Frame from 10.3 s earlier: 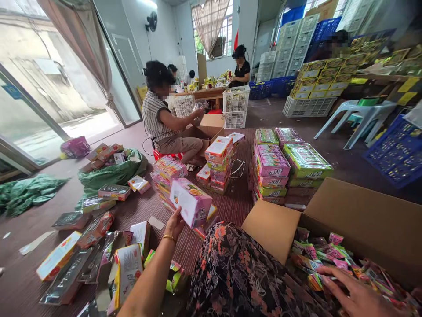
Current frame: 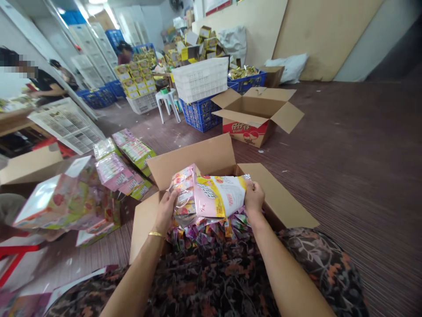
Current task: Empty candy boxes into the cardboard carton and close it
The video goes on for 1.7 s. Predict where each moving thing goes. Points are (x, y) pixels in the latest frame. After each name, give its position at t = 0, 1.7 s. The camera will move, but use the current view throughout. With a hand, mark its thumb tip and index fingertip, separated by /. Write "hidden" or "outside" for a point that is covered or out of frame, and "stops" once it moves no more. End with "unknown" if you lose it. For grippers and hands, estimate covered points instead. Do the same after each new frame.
white, yellow and pink candy box: (208, 195) (108, 265)
left hand: (179, 189)/(180, 191) outside
right hand: (248, 180)/(245, 187) (154, 212)/(154, 214)

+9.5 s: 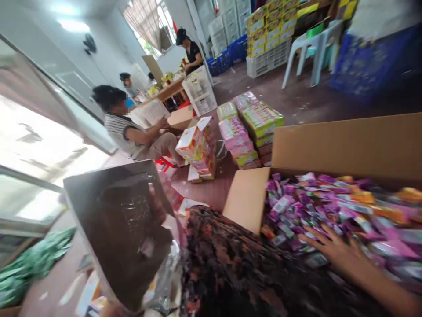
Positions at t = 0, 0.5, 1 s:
right hand: (326, 250)/(291, 234) (329, 263)/(315, 230) (403, 292)/(365, 235)

